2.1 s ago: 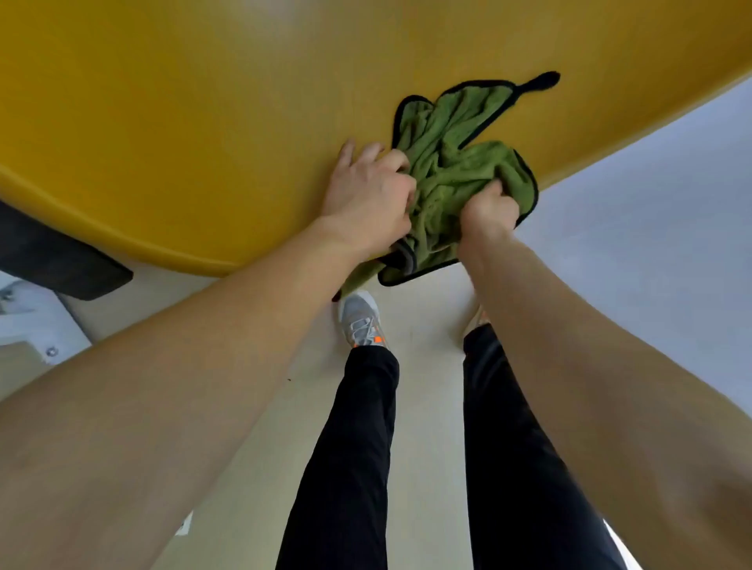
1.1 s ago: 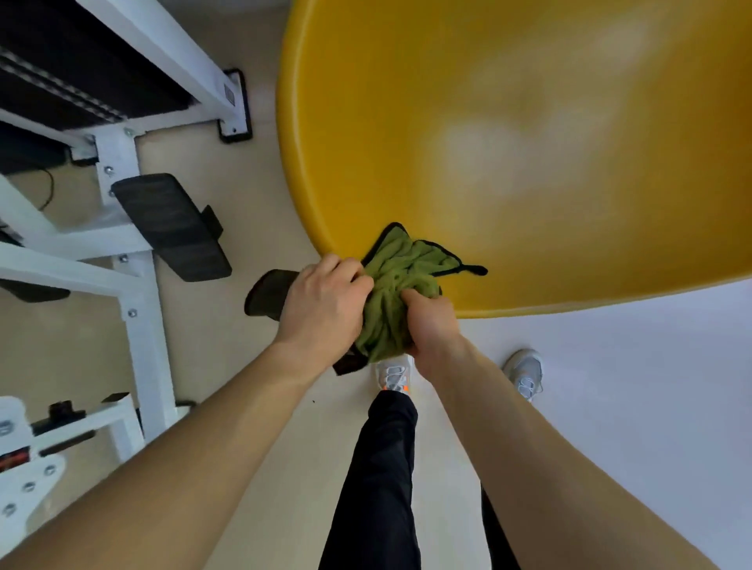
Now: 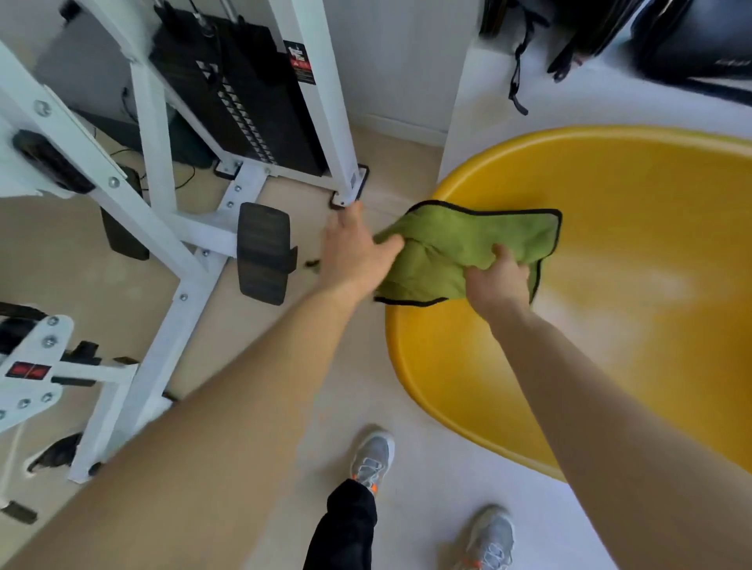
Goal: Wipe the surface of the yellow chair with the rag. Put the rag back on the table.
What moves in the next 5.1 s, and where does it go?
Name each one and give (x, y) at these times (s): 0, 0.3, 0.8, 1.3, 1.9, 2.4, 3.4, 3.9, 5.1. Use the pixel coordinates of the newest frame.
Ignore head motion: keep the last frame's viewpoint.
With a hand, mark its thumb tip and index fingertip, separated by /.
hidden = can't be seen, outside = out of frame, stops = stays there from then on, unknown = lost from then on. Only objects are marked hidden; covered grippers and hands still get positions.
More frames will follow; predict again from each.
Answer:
green and gray rag with black trim: (452, 249) (443, 263) (428, 312) (466, 403) (561, 473) (661, 521) hidden hidden hidden
left hand: (403, 239)/(361, 202) (429, 200)/(417, 215) (396, 281)/(386, 280) (447, 413)/(442, 418) (549, 479)/(546, 487) (623, 487)/(606, 467) outside/(742, 320) unknown
right hand: (477, 272)/(493, 245) (440, 192)/(430, 170) (438, 241)/(440, 201) (475, 402)/(466, 376) (575, 482)/(558, 458) (668, 506)/(694, 492) unknown

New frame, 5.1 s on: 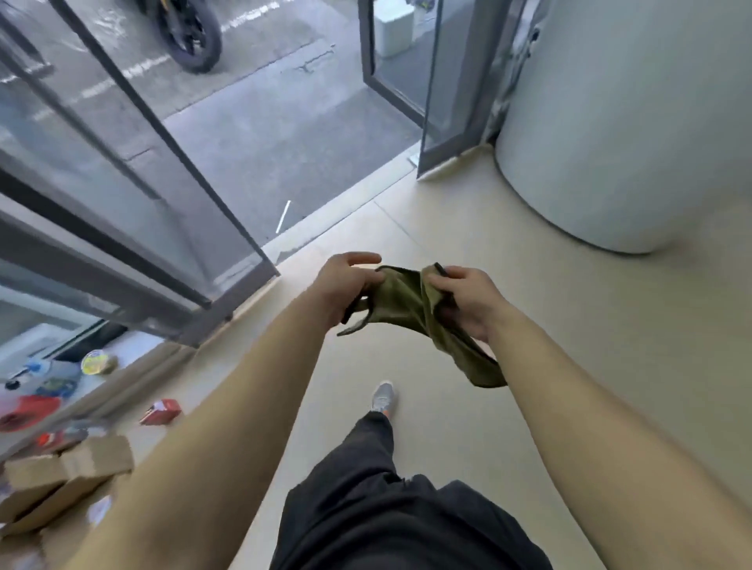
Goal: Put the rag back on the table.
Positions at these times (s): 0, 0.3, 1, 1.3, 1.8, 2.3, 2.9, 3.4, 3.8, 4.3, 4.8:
green and gray rag with black trim: (417, 311) (490, 243) outside outside outside outside outside outside outside outside outside
left hand: (384, 279)/(380, 264) (500, 214)/(501, 206) outside outside outside outside outside outside outside outside outside
right hand: (425, 276)/(420, 280) (521, 229)/(511, 223) outside outside outside outside outside outside outside outside outside

